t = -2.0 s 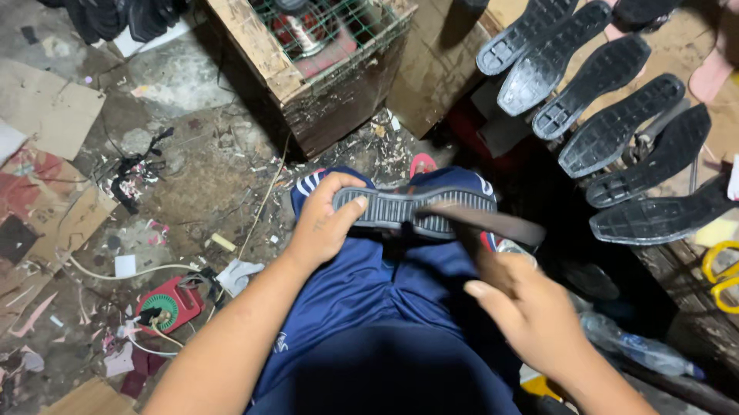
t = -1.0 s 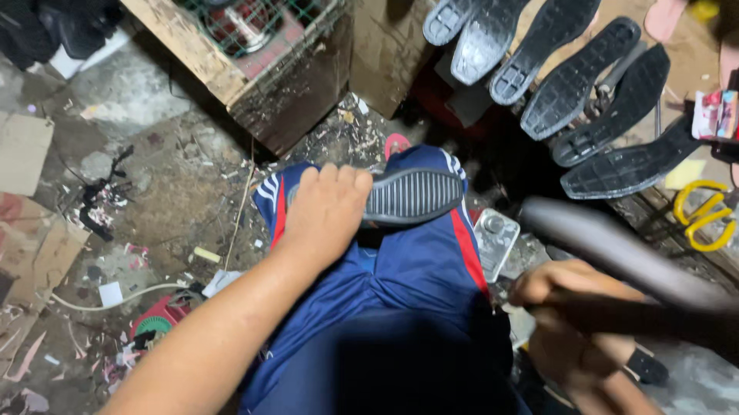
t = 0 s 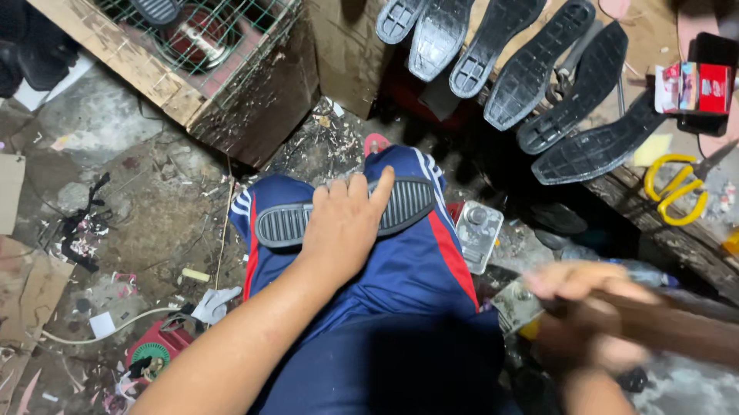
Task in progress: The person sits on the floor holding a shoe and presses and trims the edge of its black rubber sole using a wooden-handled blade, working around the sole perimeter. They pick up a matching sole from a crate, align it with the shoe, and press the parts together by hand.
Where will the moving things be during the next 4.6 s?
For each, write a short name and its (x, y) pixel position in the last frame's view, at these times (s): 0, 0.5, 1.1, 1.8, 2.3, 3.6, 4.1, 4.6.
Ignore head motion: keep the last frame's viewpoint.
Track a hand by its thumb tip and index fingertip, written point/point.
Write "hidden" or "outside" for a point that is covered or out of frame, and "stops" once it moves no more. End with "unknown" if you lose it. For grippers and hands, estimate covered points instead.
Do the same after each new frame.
wooden-handled cobbler's hammer: (658, 325) (466, 212) (435, 211) (632, 197) (466, 220) (579, 286) (533, 342) (487, 233)
left hand: (363, 212)/(384, 170) (365, 211)/(385, 171) (364, 240)/(357, 168) (318, 222)/(321, 201) (317, 213)/(321, 201) (292, 191)/(283, 188) (267, 195)/(285, 189) (310, 263)/(301, 209)
right hand: (558, 306)/(556, 268) (464, 258)/(477, 242) (437, 254)/(460, 226) (482, 263)/(477, 257) (462, 254)/(472, 249) (405, 277)/(417, 272) (425, 370)/(395, 320) (452, 248)/(457, 224)

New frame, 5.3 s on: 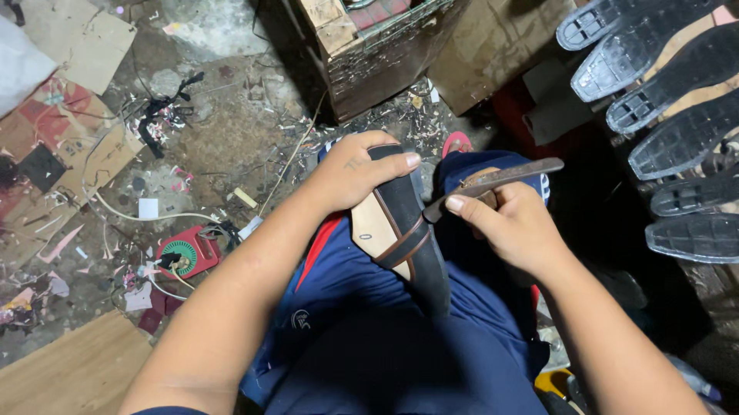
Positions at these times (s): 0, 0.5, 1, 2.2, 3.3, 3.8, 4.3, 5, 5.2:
black shoe on a wooden last: (398, 228) (392, 220) (391, 227) (404, 257) (409, 255) (407, 249) (408, 246) (402, 239) (407, 237)
wooden-handled cobbler's hammer: (485, 188) (457, 158) (478, 215) (511, 346) (501, 320) (484, 294) (481, 279) (461, 267) (460, 255)
left hand: (411, 163)/(406, 158) (405, 161)/(399, 151) (395, 167)/(393, 158) (392, 195)/(393, 187) (402, 197)/(400, 183) (404, 190)/(401, 176) (405, 189)/(404, 177) (396, 171)/(401, 179) (394, 168)/(401, 181)
right hand: (453, 206)/(461, 207) (421, 194)/(441, 185) (443, 227)/(453, 234) (476, 328)/(485, 295) (473, 306)/(481, 274) (455, 282)/(457, 246) (451, 264)/(455, 231) (448, 256)/(435, 213) (446, 244)/(435, 203)

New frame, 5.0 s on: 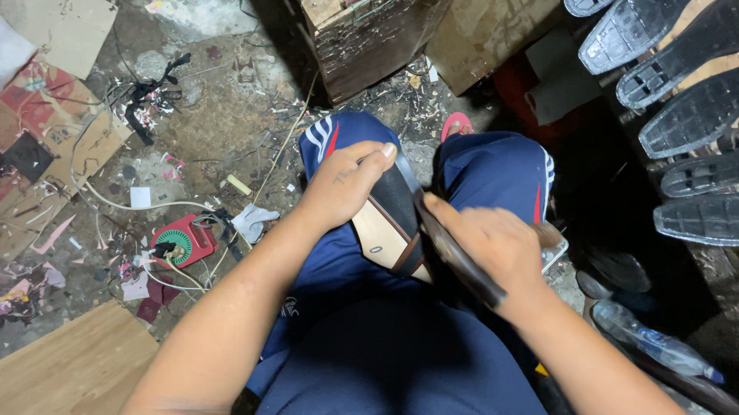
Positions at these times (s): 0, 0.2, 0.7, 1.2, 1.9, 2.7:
black shoe on a wooden last: (396, 225) (401, 223) (404, 223) (403, 234) (410, 240) (407, 228)
wooden-handled cobbler's hammer: (457, 254) (457, 241) (491, 263) (483, 283) (545, 286) (496, 214)
left hand: (389, 152)/(394, 161) (386, 148)/(394, 163) (379, 147)/(384, 167) (408, 176)/(391, 169) (405, 178)/(393, 171) (411, 166)/(389, 148)
right hand: (444, 242)/(429, 196) (442, 229)/(429, 185) (459, 249)/(460, 210) (462, 280)/(456, 236) (521, 308)/(530, 288) (459, 232)/(478, 225)

